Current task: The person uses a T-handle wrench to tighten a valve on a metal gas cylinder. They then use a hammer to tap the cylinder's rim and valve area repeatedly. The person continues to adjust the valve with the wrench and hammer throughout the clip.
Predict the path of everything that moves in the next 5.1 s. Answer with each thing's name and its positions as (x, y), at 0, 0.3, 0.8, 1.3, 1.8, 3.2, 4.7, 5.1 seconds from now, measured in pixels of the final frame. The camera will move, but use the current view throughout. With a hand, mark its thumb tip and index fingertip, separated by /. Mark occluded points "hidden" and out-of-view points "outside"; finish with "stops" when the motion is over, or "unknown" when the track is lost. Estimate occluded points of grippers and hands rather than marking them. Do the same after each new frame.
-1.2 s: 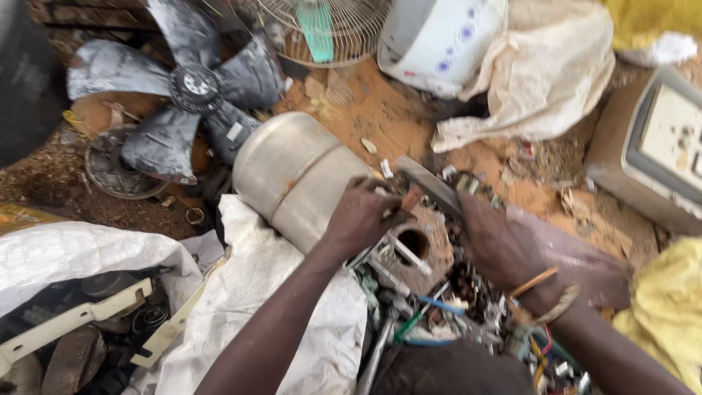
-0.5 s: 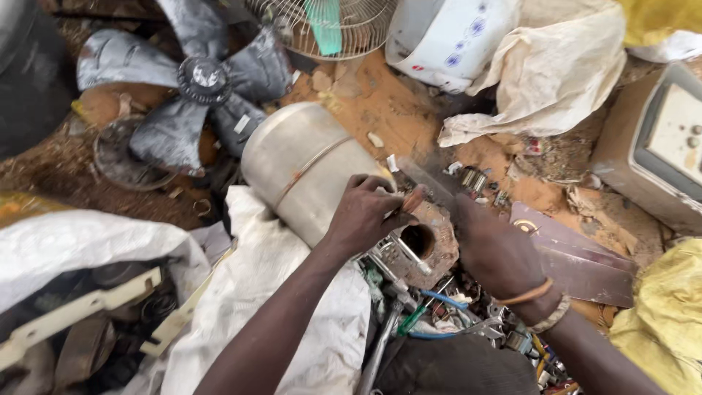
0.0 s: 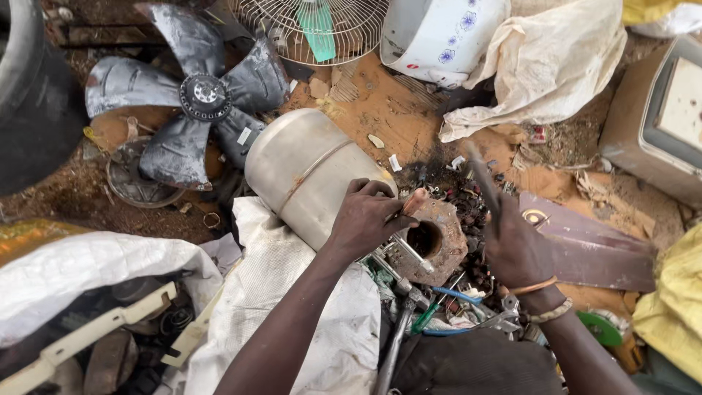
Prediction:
steel cylinder tank: (314, 178) (314, 178) (318, 181) (323, 181) (323, 182) (323, 191) (320, 184) (320, 185)
orange-handled screwdriver: (415, 203) (416, 198) hidden hidden hidden hidden (433, 290) (415, 277)
flat metal bar: (484, 184) (481, 245) (480, 256) (478, 268) stops
left hand: (415, 225)/(403, 212) (412, 221)/(401, 209) (379, 173)/(373, 160) (374, 173)/(371, 165) (373, 171)/(369, 164) (381, 173)/(369, 157) (405, 180)/(389, 156) (398, 271)/(419, 249)
right hand: (491, 229)/(495, 207) (478, 248)/(488, 225) (407, 220)/(413, 215) (423, 260)/(420, 247) (367, 254)/(411, 209) (418, 263)/(427, 252) (424, 287)/(431, 268) (409, 278)/(431, 260)

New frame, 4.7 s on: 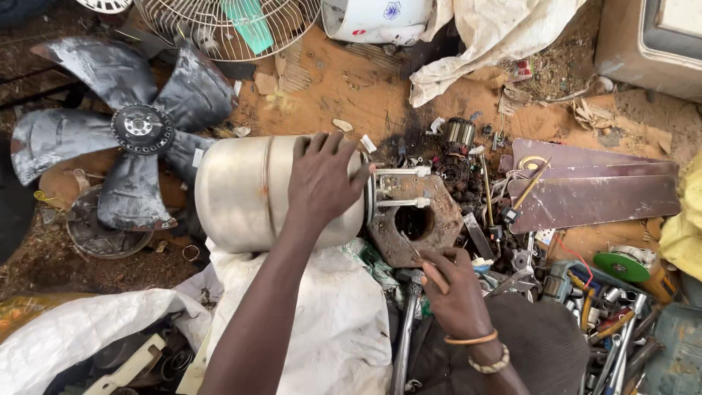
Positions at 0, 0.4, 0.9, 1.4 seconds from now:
orange-handled screwdriver: (433, 274) (407, 270) (362, 197) (359, 220)
flat metal bar: (478, 236) (478, 236) (474, 229) (508, 235)
left hand: (375, 166)/(352, 142) (390, 264)/(407, 237) (377, 209)/(374, 192) (375, 224)/(370, 210)
right hand: (423, 273)/(427, 250) (399, 274)/(418, 252) (465, 241)/(490, 220) (494, 238)/(502, 230)

